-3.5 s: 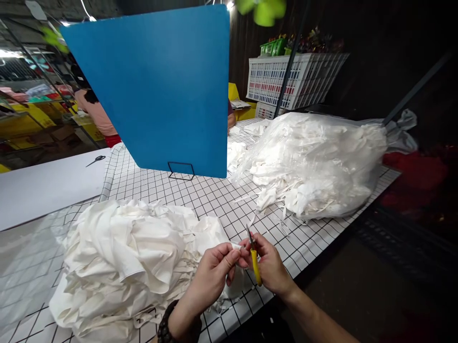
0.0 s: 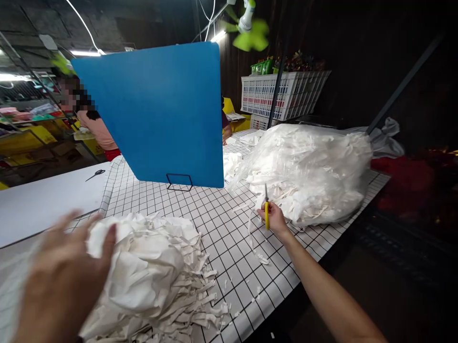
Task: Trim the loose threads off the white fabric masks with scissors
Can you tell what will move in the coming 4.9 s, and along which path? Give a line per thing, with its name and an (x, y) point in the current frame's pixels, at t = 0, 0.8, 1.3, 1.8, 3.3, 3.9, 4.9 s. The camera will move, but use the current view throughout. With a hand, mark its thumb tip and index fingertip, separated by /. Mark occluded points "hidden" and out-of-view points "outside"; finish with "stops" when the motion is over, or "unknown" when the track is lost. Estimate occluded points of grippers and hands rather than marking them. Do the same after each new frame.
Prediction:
red and yellow handled scissors: (267, 208) (247, 290) (244, 250) (253, 232) (245, 259) (257, 266) (250, 282)
white fabric mask: (266, 198) (233, 250) (223, 269) (232, 247) (225, 263) (230, 257) (229, 259)
left hand: (122, 228)/(111, 215) (227, 265)/(229, 269) (202, 273)/(204, 289) (215, 259)/(215, 257) (236, 280)/(243, 285) (227, 269)/(236, 275) (228, 276)/(234, 290)
right hand: (256, 207)/(264, 210) (243, 298)/(240, 293) (236, 260)/(234, 247) (254, 235)/(254, 234) (239, 260)/(239, 255) (246, 277)/(250, 267) (242, 304)/(252, 284)

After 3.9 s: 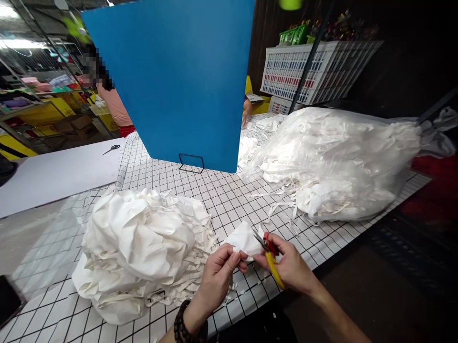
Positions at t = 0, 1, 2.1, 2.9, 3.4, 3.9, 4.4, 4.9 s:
red and yellow handled scissors: (268, 252) (261, 267) (263, 273) (296, 226) (265, 237) (268, 265) (250, 257) (255, 256)
white fabric mask: (242, 241) (241, 242) (243, 244) (238, 248) (233, 247) (230, 246) (221, 249) (220, 247)
left hand: (239, 252)/(247, 258) (240, 259)/(245, 272) (242, 265)/(248, 276) (216, 246)/(220, 258) (256, 278)/(260, 290) (257, 251)/(259, 256) (240, 266)/(245, 272) (235, 259)/(241, 265)
right hand: (257, 261)/(261, 252) (252, 286)/(263, 269) (257, 282)/(270, 276) (284, 226)/(288, 224) (264, 241)/(264, 237) (263, 269)/(262, 260) (237, 255)/(241, 250) (242, 258)/(244, 248)

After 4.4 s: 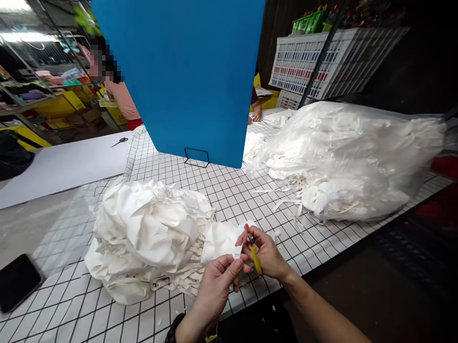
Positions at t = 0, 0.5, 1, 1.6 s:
red and yellow handled scissors: (253, 250) (258, 250) (259, 257) (258, 260)
right hand: (240, 247)/(244, 243) (245, 251)/(247, 241) (251, 272)/(259, 254) (252, 272)/(260, 260)

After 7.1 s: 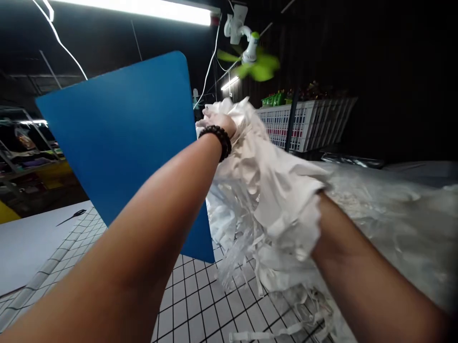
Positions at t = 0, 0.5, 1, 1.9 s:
large heap of white fabric masks: (265, 181) (244, 222) (237, 212) (237, 212)
left hand: (248, 113)/(244, 125) (260, 205)/(248, 202) (256, 208)/(252, 206) outside

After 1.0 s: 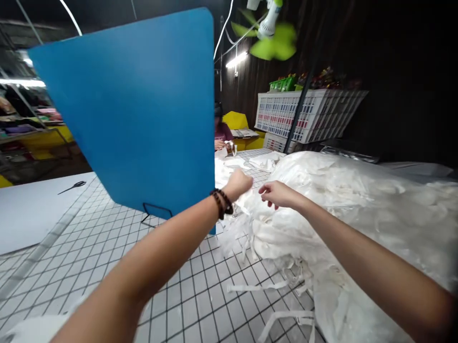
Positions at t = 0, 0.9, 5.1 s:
white fabric mask with straps: (39, 326) outside hidden
left hand: (263, 187)/(259, 185) outside unknown
right hand: (259, 201)/(257, 196) (206, 217)/(211, 217) outside

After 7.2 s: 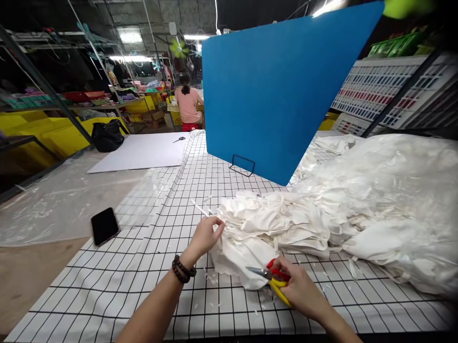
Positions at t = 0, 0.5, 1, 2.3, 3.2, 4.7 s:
red and yellow handled scissors: (272, 277) (263, 246) (312, 235) (264, 205) (308, 189) (289, 249)
white fabric mask: (240, 259) (246, 262) (261, 260) (232, 209) (234, 215) (244, 235)
left hand: (225, 225)/(225, 228) (229, 245)/(228, 246) (265, 231)/(267, 222) (230, 165)/(232, 167) (233, 170)/(240, 169) (263, 231)/(267, 235)
right hand: (273, 279)/(276, 276) (261, 250)/(264, 246) (293, 232)/(304, 236) (246, 203)/(258, 199) (263, 200)/(267, 189) (268, 242)/(279, 242)

